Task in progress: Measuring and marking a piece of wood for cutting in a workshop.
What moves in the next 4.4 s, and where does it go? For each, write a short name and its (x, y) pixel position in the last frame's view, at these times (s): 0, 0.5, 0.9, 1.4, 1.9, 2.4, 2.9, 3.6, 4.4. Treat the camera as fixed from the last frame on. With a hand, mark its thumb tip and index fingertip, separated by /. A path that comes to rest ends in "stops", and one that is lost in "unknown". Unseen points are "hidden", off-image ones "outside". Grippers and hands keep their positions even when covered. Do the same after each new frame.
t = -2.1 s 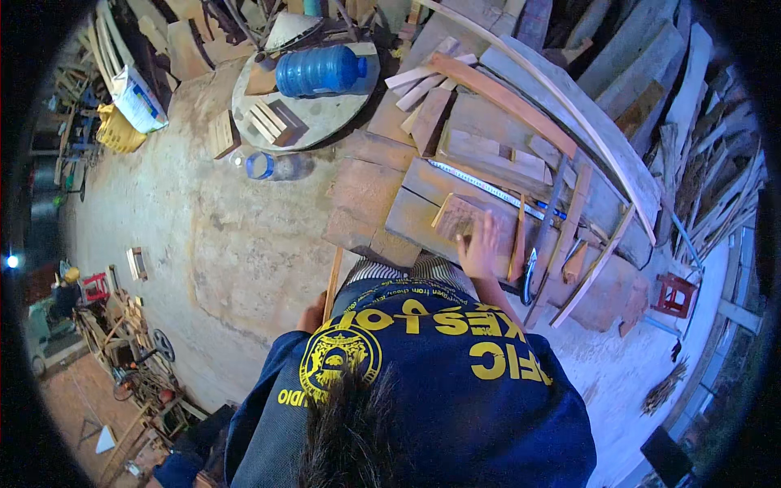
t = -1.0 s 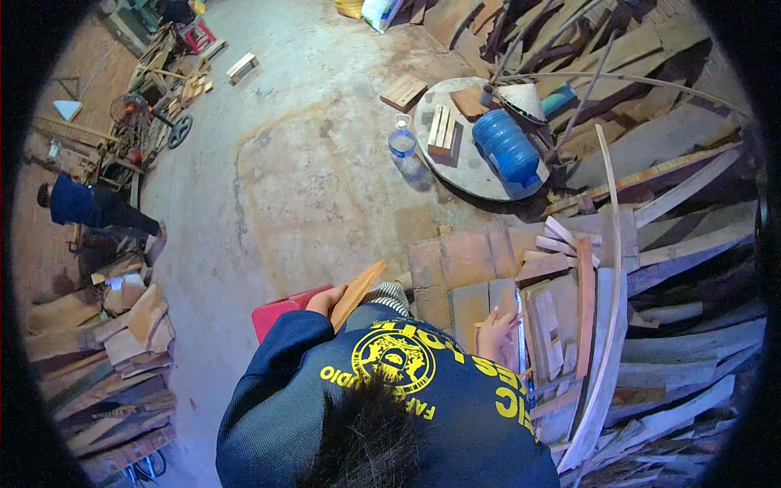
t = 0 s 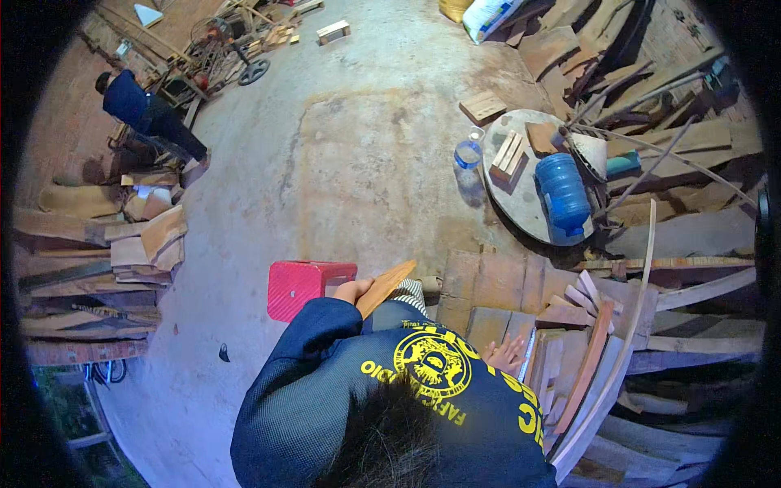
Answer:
flat orange-brown wooden board: (384, 287) (384, 286) (389, 285) (391, 274) (435, 295) (490, 384) (507, 404) (512, 404) (506, 416)
left hand: (359, 282)/(363, 290) (348, 293)/(354, 304) (374, 270)/(381, 283) (396, 255)/(396, 274) (456, 276)/(441, 277) (508, 337)/(511, 325) (484, 300)/(499, 297) (483, 300)/(501, 295) (475, 297)/(493, 290)
right hand: (492, 345)/(511, 336) (488, 347)/(495, 341) (498, 349)/(510, 346) (494, 404)/(511, 410) (481, 392)/(491, 394) (491, 414)/(493, 419) (502, 424)/(506, 430) (514, 426)/(515, 432) (511, 444)/(509, 449)

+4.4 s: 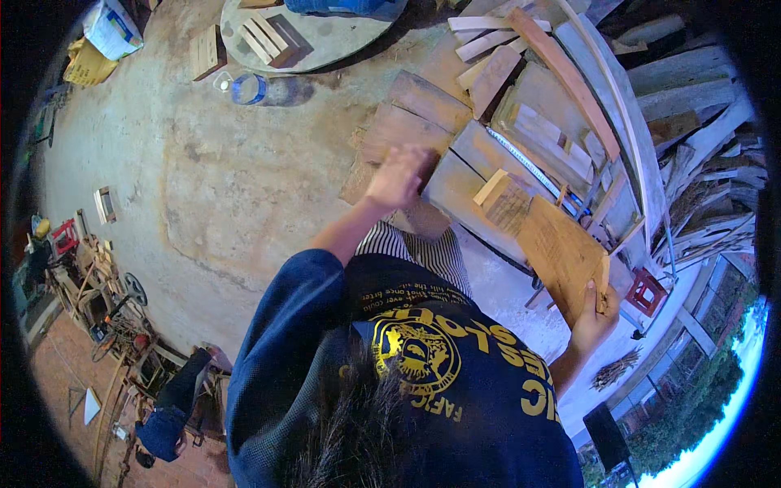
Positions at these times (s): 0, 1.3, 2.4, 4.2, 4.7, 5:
long thin metal file: hidden hidden (346, 247) (354, 218) (356, 212) (350, 223)
red and black hand tool: hidden (327, 213) (327, 213) hidden (357, 235) (357, 234)
left hand: (410, 176)/(413, 149) (407, 156)/(397, 129) (432, 248)/(422, 223) (375, 213)/(371, 209) (376, 216)/(374, 211) (372, 220)/(372, 220)
right hand: (594, 284)/(597, 282) (581, 289)/(586, 285) (599, 267)/(608, 259) unknown

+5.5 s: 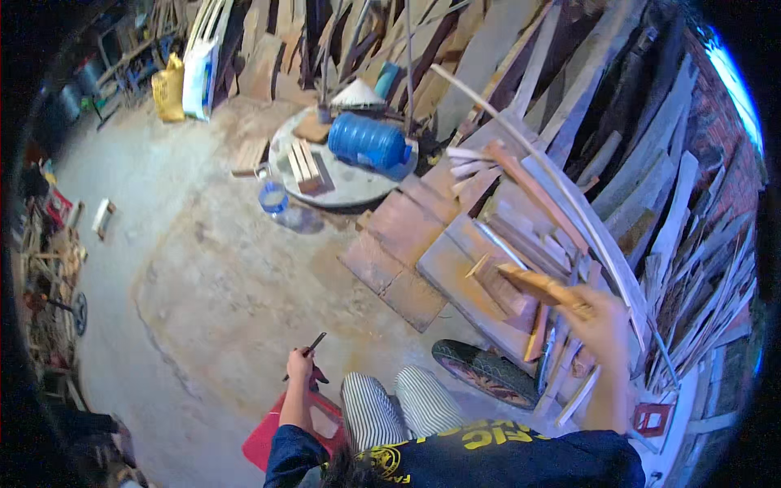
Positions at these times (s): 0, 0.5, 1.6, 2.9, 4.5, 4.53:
flat orange-brown wooden board: (537, 287) (551, 284) (572, 234) (621, 221) (500, 307) (500, 307)
long thin metal file: (307, 353) (362, 238) (513, 139) (573, 221) (536, 335) (534, 335)
red and black hand tool: (316, 375) (364, 285) (510, 166) (490, 182) stops
left hand: (311, 350)/(309, 348) (371, 246)/(365, 246) (516, 146)/(508, 144) (619, 229)/(637, 222) (515, 291)/(513, 279) (515, 291)/(513, 279)
right hand: (563, 313)/(571, 296) (543, 320)/(553, 310) (531, 275)/(544, 267) (590, 238)/(598, 225) (515, 371)/(521, 364) (513, 372)/(519, 365)

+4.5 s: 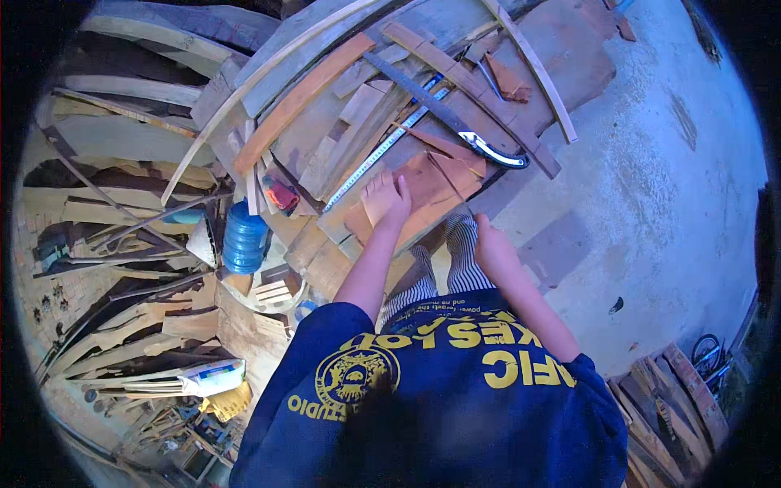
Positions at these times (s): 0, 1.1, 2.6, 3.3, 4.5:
long thin metal file: (454, 185) (465, 187) (473, 194) (473, 199) (465, 194)
right hand: (483, 238)/(480, 219) (499, 220)/(503, 224) (450, 175)/(438, 166) (453, 182)/(441, 175) (472, 212)/(466, 198)

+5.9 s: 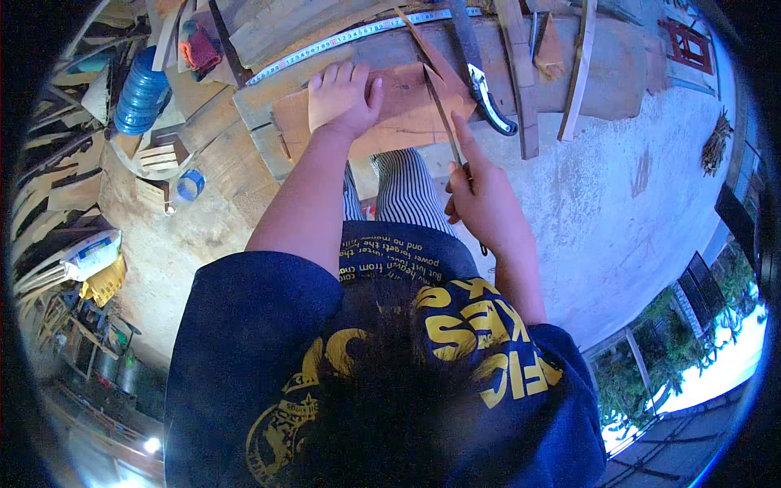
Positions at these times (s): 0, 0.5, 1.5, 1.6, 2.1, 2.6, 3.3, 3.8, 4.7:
long thin metal file: (458, 149) (474, 145) (462, 144) (461, 145) (445, 119) (452, 141) (456, 131) (471, 153) (459, 163)
right hand: (463, 176)/(457, 136) (472, 162)/(465, 139) (461, 180)/(448, 167) (460, 181)/(447, 169) (442, 140)/(439, 119) (442, 143)/(433, 122) (446, 148)/(441, 141) (460, 161)/(453, 155) (452, 160)/(440, 158)

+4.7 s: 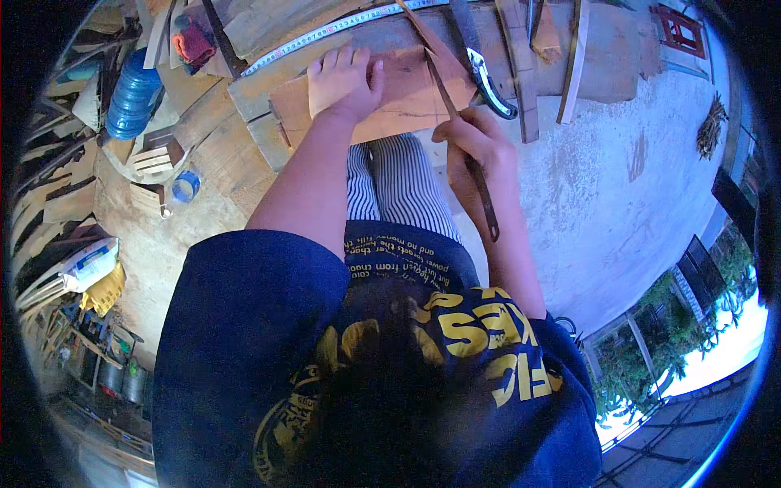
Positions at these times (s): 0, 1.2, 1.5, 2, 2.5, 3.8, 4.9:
long thin metal file: (464, 140) (449, 121) (435, 124) (436, 109) (433, 104) (454, 110) (446, 109)
left hand: (376, 67)/(361, 50) (368, 74)/(354, 62) stops
right hand: (456, 139)/(445, 136) (442, 154)/(438, 143) (428, 156)/(424, 143) (429, 129)/(425, 118) (427, 122)/(419, 109) (446, 157)/(442, 148) (440, 155)/(431, 145)

